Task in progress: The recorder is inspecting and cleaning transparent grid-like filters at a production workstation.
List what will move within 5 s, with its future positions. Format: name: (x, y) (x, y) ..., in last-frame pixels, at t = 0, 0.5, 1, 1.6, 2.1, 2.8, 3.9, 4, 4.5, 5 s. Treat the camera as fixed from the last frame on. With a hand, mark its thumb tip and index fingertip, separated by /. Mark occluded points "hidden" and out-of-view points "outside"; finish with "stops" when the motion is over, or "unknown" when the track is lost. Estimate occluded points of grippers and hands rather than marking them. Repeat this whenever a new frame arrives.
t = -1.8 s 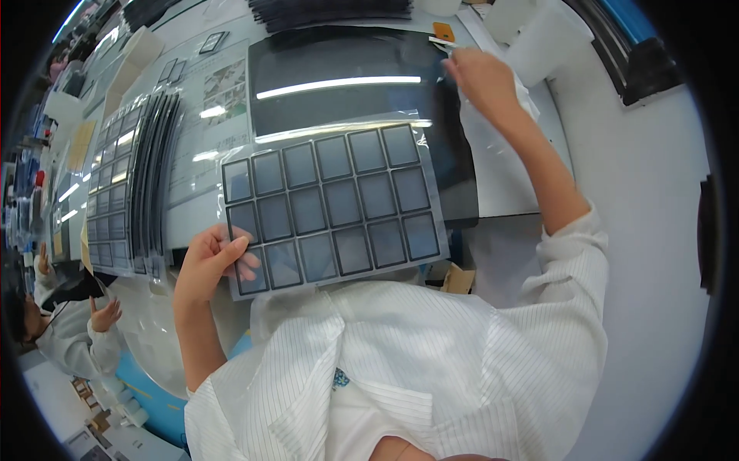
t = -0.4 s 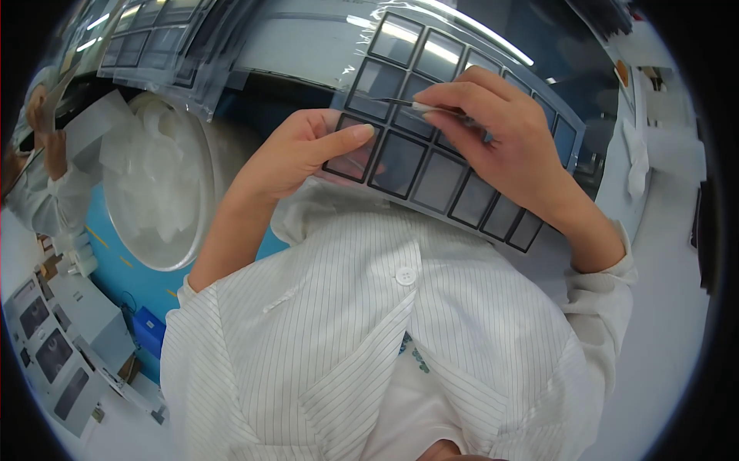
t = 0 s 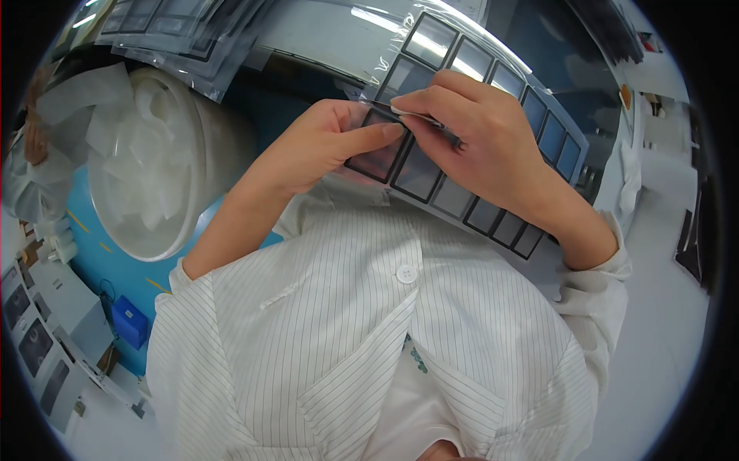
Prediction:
transparent black-grid filter sheet: (468, 136) (458, 142) (456, 142) (458, 135) (460, 136) (471, 148) (478, 128) (478, 128) (456, 130) (449, 143)
small white-handled craft knife: (410, 113) (396, 111) (405, 114) (464, 151) (515, 189) (577, 246) (556, 247) (556, 244) (549, 235) (544, 243)
left hand: (397, 130)/(400, 137) (395, 130)/(386, 146) (398, 130)/(385, 148) (388, 133)/(386, 143) (387, 132)/(386, 142) (387, 133)/(387, 146) (366, 84)/(353, 118) (367, 84)/(359, 118) (338, 94)/(349, 126) (355, 91)/(347, 43)
right hand: (421, 119)/(410, 107) (404, 112)/(399, 103) (412, 115)/(409, 109) (464, 151)/(456, 141) (512, 186)/(508, 178) (584, 241)/(583, 233) (540, 243)/(541, 241) (539, 238)/(537, 242) (538, 220)/(522, 243) (518, 231)/(514, 250)

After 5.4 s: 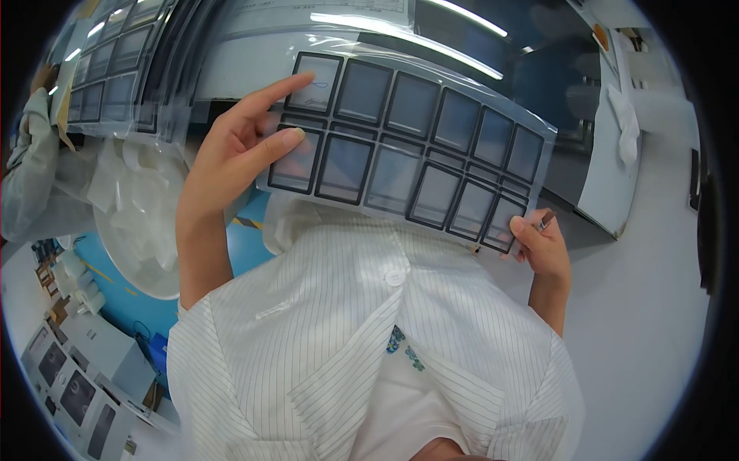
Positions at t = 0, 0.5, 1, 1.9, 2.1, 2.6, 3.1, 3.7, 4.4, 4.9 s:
transparent black-grid filter sheet: (406, 148) (388, 140) (366, 148) (364, 152) (364, 148) (379, 148) (397, 145) (396, 310) (430, 103) outside
small white-handled craft knife: (544, 220) (564, 130) (366, 107) (337, 107) (383, 116) (472, 151) (563, 194) (589, 133) stops
left hand: (295, 141)/(301, 80) (298, 141)/(311, 84) (309, 141)/(320, 79) (311, 140)/(320, 82) (310, 142)/(322, 78) (305, 138)/(314, 77) (300, 130)/(307, 72) (349, 300)/(425, 227) (339, 143)/(378, 45) outside
right hand: (515, 215)/(525, 240) (555, 153)/(543, 159) (352, 114)/(320, 103) (348, 116)/(335, 111) (400, 132)/(378, 121) (493, 164)/(479, 152) (582, 198)/(571, 189) (457, 270)/(442, 182) (476, 187)/(485, 100) (604, 8)/outside

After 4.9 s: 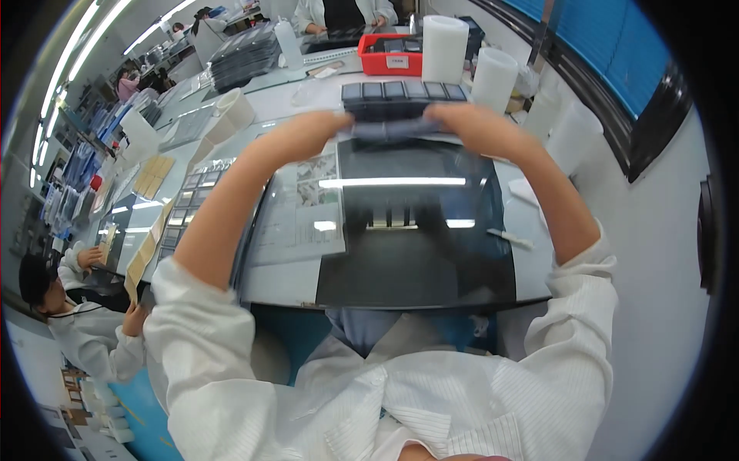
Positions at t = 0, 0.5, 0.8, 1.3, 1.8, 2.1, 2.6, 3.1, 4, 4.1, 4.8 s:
transparent black-grid filter sheet: (390, 127) (405, 90) (399, 89) (399, 89) (399, 89) (399, 89) (399, 89) (399, 89) hidden hidden hidden
transparent black-grid filter sheet: (194, 202) (194, 202) (194, 202) (194, 202) (194, 202) (194, 202) (160, 252) (169, 241) (400, 273) (396, 272) (406, 262)
left hand: (327, 139)/(347, 129) (386, 125)/(373, 90) (380, 281)/(388, 258) (207, 211)/(207, 205) (221, 303)/(200, 291) (214, 298)/(203, 296) (159, 269)/(158, 269) (157, 285)/(152, 280) (321, 308)/(313, 296) (310, 279)/(302, 265) (326, 246)/(316, 233)
right hand: (461, 132)/(432, 120) (443, 107)/(444, 81) (428, 168)/(410, 144) (398, 205)/(379, 190) (367, 223)/(346, 211) (350, 230)/(331, 220) (260, 172)/(272, 174) (204, 155)/(214, 160) (471, 235)/(470, 242) (460, 220)/(462, 232) (478, 222)/(479, 236)

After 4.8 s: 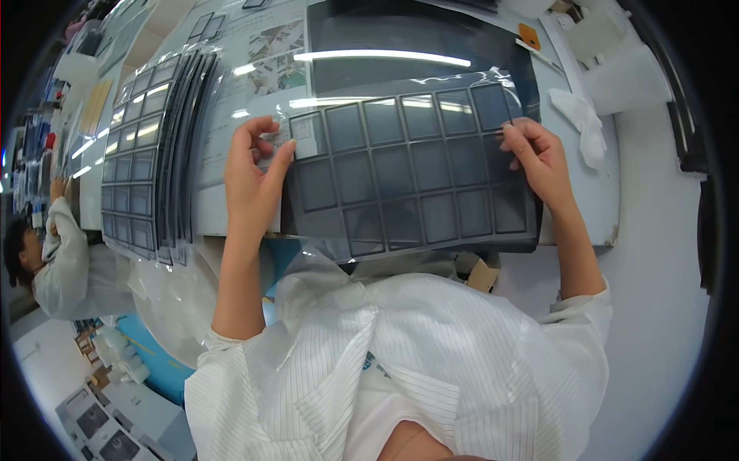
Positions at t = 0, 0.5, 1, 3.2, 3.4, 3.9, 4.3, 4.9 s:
transparent black-grid filter sheet: (406, 171) (411, 165) (412, 161) (415, 170) (427, 164) (432, 164) stops
white wiping cloth: (581, 124) (581, 124) (581, 124) (521, 157) (535, 165) (589, 135) (513, 135) (523, 169)
left hand: (291, 146)/(277, 129) (298, 134)/(282, 123) (297, 127)/(283, 117) (478, 22)/(504, 56) (524, 77)/(495, 75) (520, 70)/(497, 71) (518, 65)/(496, 69) (517, 47)/(498, 59)
right hand: (509, 130)/(506, 147) (526, 94)/(507, 119) (513, 116)/(506, 121) (493, 161)/(523, 163) (532, 154)/(548, 164) (577, 105)/(575, 105) (538, 156)/(515, 141) (538, 161)/(517, 145)

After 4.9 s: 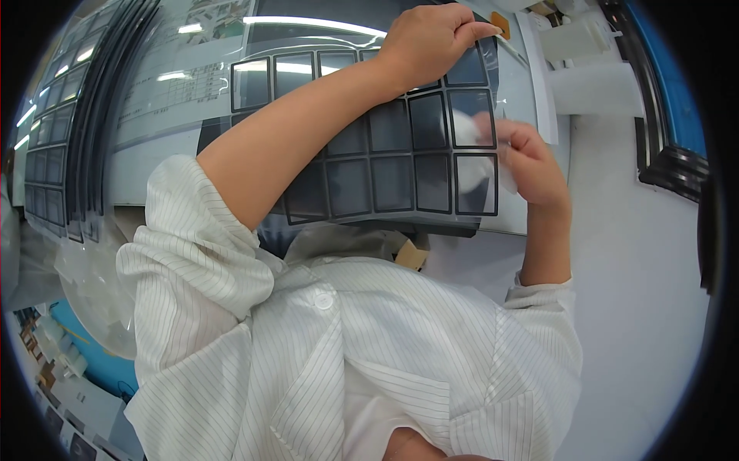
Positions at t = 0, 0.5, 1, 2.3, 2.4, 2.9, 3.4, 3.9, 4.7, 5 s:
transparent black-grid filter sheet: (369, 133) (370, 132) (372, 131) (371, 158) (369, 158) (376, 165) (377, 184) (377, 181) (388, 182) (392, 184)
white wiping cloth: (473, 150) (485, 231) (549, 141) stops
left hand: (492, 27)/(466, 36) (491, 33)/(463, 38) (491, 33)/(464, 38) (230, 114)/(240, 134) (231, 113)/(243, 135) (253, 119)/(261, 143) (238, 142)/(254, 186) (227, 137)/(253, 179) (258, 172)/(279, 207) (270, 176)/(286, 213)
right hand: (489, 144)/(469, 126) (518, 197)/(497, 199) (501, 85)/(477, 82) (508, 154)/(493, 168) (503, 155)/(487, 170) (498, 148)/(482, 163) (518, 155)/(507, 173) (523, 153)/(513, 169) (534, 170)/(525, 191) (529, 171)/(524, 188)

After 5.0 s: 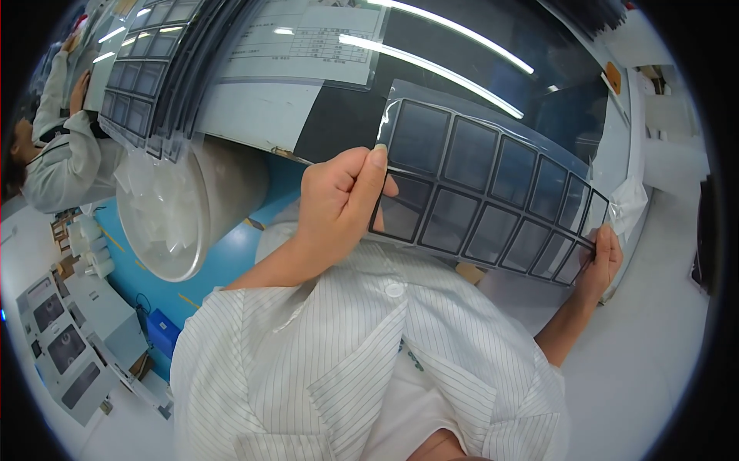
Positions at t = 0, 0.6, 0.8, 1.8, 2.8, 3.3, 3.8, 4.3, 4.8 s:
transparent black-grid filter sheet: (487, 198) (488, 201) (480, 196) (472, 193) (457, 187) (450, 186) (464, 168) (499, 137) (504, 128)
left hand: (382, 154)/(385, 193) (387, 159)/(390, 198) (376, 153)/(380, 193) (339, 137)/(345, 177) (299, 122)/(305, 160) (290, 123)/(294, 158) (281, 104)/(305, 134) (291, 86)/(305, 102) (361, 60)/(358, 81)
right hand: (605, 228)/(596, 243) (606, 226)/(595, 242) (604, 225)/(592, 240) (594, 221)/(580, 247) (577, 211)/(555, 235) (573, 212)/(547, 231) (592, 195)/(571, 204) (613, 166)/(593, 174) (614, 170)/(593, 182)

